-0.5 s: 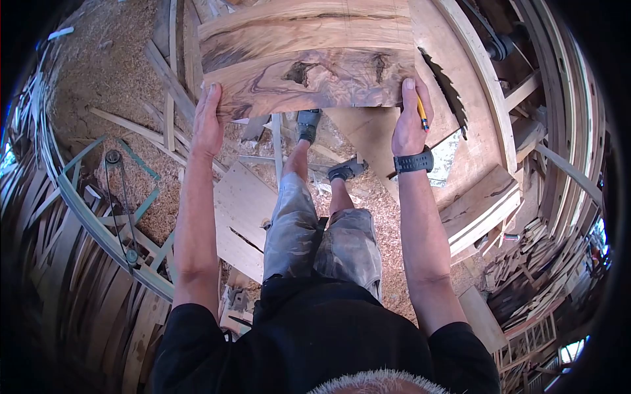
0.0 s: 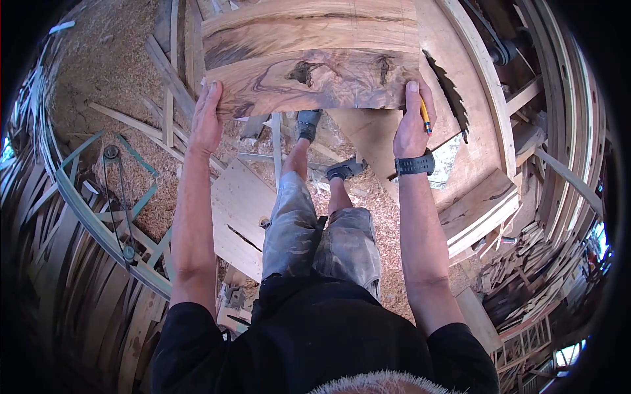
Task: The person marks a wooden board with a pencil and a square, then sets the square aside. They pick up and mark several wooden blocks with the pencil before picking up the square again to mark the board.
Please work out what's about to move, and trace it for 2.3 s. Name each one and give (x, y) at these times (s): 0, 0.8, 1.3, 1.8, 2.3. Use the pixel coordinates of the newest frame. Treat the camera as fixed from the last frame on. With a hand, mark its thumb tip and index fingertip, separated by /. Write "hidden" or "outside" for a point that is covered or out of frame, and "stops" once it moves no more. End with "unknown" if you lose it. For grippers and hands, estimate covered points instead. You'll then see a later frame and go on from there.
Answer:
yellow pencil: (425, 114) (457, 184) (458, 182) (397, 193) (390, 177)
metal triangular square: (442, 162) (442, 162) (443, 179) (380, 207) (356, 169)
left hand: (220, 83)/(222, 75) (228, 99)/(220, 73) (246, 139)/(271, 141) (375, 196)/(383, 175) (317, 131)/(331, 120)
right hand: (413, 80)/(411, 67) (437, 156)/(463, 159) (425, 162)/(466, 165) (369, 198)/(382, 189) (360, 170)/(370, 160)

